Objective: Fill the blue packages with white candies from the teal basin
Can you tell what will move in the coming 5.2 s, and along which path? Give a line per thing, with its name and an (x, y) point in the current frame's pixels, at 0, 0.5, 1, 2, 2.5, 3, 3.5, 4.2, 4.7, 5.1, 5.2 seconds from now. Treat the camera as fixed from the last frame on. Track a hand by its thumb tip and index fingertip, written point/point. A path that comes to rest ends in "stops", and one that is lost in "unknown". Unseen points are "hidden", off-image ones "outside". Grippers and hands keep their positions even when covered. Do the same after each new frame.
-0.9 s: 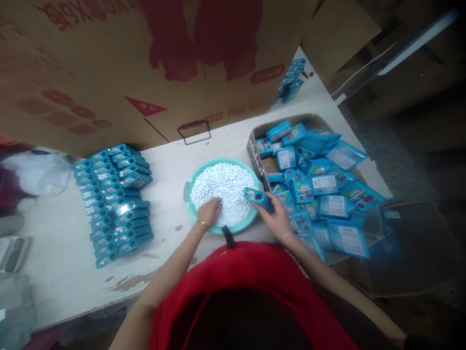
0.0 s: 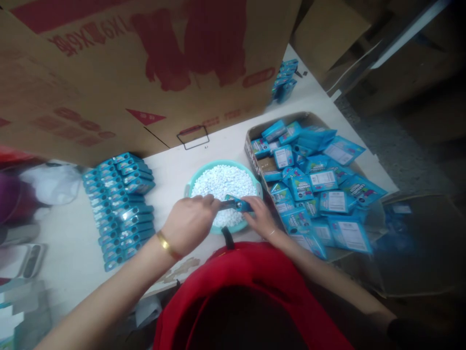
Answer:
narrow metal scoop: (226, 204) (223, 205) (218, 204) (225, 206) (219, 204) (218, 205) (223, 205) (181, 180) (141, 187) (183, 204) (190, 215)
blue candy package: (239, 203) (254, 197) (244, 200) (236, 204) (256, 194) (249, 197) (231, 204) (185, 187) (143, 195) (146, 192) (146, 192)
blue candy package: (301, 187) (301, 187) (301, 187) (301, 187) (301, 187) (301, 187) (301, 187) (301, 187) (290, 178) hidden hidden
left hand: (209, 209)/(211, 211) (223, 208)/(224, 205) (209, 212)/(211, 206) (211, 212)/(213, 214) (214, 208)/(214, 206) (209, 211)/(210, 205) (206, 213)/(214, 208) (180, 194)/(175, 188) (141, 197)/(138, 192) (172, 210)/(174, 204) (183, 219)/(185, 214)
right hand: (246, 211)/(240, 199) (256, 205)/(258, 194) (250, 208)/(246, 196) (243, 211)/(237, 200) (256, 203)/(261, 191) (253, 204)/(253, 192) (237, 211)/(235, 198) (307, 190)/(310, 175) (292, 187)/(287, 168) unknown

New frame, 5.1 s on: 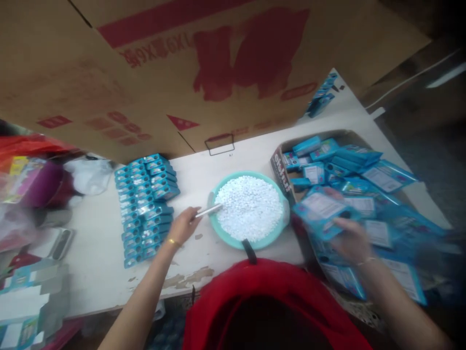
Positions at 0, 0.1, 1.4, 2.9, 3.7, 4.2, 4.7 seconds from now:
narrow metal scoop: (208, 211) (215, 224) (258, 221) (254, 221) (236, 216) (248, 217) (263, 225)
blue candy package: hidden hidden (273, 221) (274, 221) (285, 222) (285, 222) (271, 224)
left hand: (198, 216)/(199, 210) (208, 227)/(209, 222) (250, 227)/(248, 224) (245, 228)/(246, 222) (233, 221)/(233, 221) (238, 223)/(239, 218) (254, 231)/(249, 231)

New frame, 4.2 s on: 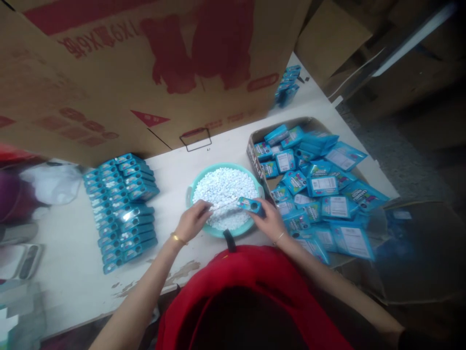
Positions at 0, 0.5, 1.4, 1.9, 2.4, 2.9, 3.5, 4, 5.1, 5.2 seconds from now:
narrow metal scoop: (221, 206) (229, 209) (224, 208) (228, 211) (209, 204) (224, 210) (232, 211) (241, 203) (142, 194) (140, 192)
blue candy package: (250, 205) (238, 208) (253, 207) (238, 211) (244, 207) (254, 207) (237, 211) (235, 214) (146, 200) (146, 199)
blue candy package: (323, 185) (323, 185) (323, 185) (323, 185) (323, 185) (323, 185) (323, 185) (323, 185) (304, 158) (295, 168)
left hand: (211, 213)/(213, 208) (220, 215)/(217, 217) (218, 211)/(218, 208) (220, 218)/(218, 216) (205, 212)/(203, 211) (222, 211)/(222, 208) (221, 216)/(225, 208) (230, 221)/(229, 205) (144, 202)/(138, 197) (145, 199)/(136, 193)
right hand: (250, 213)/(252, 200) (244, 214)/(238, 202) (251, 214)/(254, 204) (244, 217)/(239, 205) (246, 215)/(247, 202) (253, 216)/(257, 204) (243, 217)/(239, 206) (233, 222)/(235, 211) (290, 169)/(303, 151) unknown

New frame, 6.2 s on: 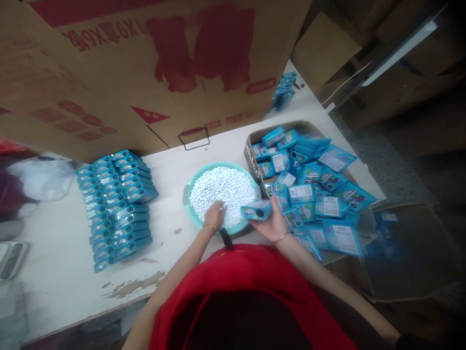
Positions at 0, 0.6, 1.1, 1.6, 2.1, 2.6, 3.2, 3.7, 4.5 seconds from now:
narrow metal scoop: (222, 207) (224, 208) (235, 205) (215, 208) (219, 207) (233, 205) (224, 204) (220, 208) (209, 202)
blue candy package: (256, 210) (247, 202) (246, 205) (253, 208) (251, 206) (244, 204) (254, 208) (249, 206) (248, 206)
left hand: (223, 210)/(222, 206) (215, 217)/(216, 212) (226, 213)/(225, 215) (212, 212)/(213, 210) (213, 212)/(213, 207) (224, 210)/(220, 210) (224, 208)/(224, 204) (212, 213)/(213, 208) (205, 209)/(204, 209)
right hand: (272, 196)/(258, 198) (266, 191)/(251, 191) (264, 193)/(249, 193) (268, 197)/(259, 198) (267, 198)/(254, 199) (260, 195)/(246, 197) (270, 199)/(256, 201) (264, 197)/(250, 199) (264, 197)/(251, 198)

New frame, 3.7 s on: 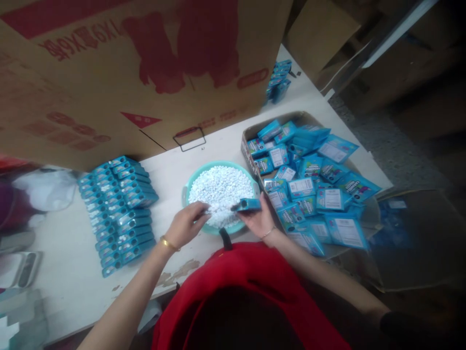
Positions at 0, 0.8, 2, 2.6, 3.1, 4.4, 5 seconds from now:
narrow metal scoop: (217, 209) (206, 204) (228, 206) (220, 210) (219, 209) (154, 201) (167, 207)
blue candy package: (247, 205) (246, 205) (241, 204) (253, 206) (246, 205) (159, 205) (150, 206)
blue candy package: (275, 186) (275, 186) (275, 186) (275, 186) (275, 186) (275, 187) (284, 178)
left hand: (209, 215)/(210, 209) (203, 211)/(202, 210) (214, 214)/(215, 215) (221, 212)/(221, 210) (211, 217)/(213, 212) (155, 213)/(151, 207) (161, 216)/(162, 210)
right hand: (262, 194)/(248, 197) (262, 194)/(250, 197) (256, 195)/(244, 197) (268, 197)/(255, 199) (261, 195)/(247, 198) (277, 205)/(274, 188) (279, 185)/(290, 170)

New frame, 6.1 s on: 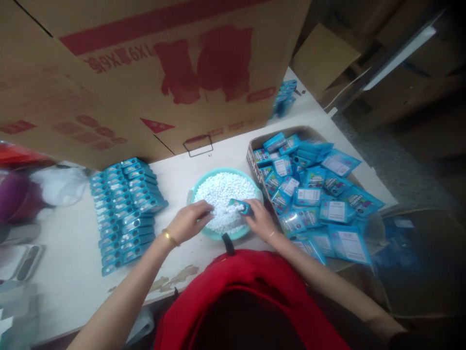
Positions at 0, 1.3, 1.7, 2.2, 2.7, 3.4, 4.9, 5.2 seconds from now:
narrow metal scoop: (221, 209) (221, 209) (225, 210) (213, 198) (224, 206) (230, 208) (231, 207) (215, 199)
blue candy package: (240, 207) (245, 210) (238, 207) (242, 207) (250, 207) (237, 208) (238, 207) (243, 204)
left hand: (212, 216)/(215, 212) (214, 211)/(214, 207) (216, 214)/(217, 213) (202, 205)/(203, 205) (226, 207)/(227, 205) (219, 212)/(219, 214) (221, 211)/(219, 213) (206, 206)/(205, 206)
right hand: (246, 214)/(242, 203) (245, 217)/(248, 208) (244, 215)/(240, 204) (246, 215)/(244, 204) (253, 216)/(253, 205) (245, 217)/(239, 204) (245, 214)/(240, 202) (249, 213)/(246, 201)

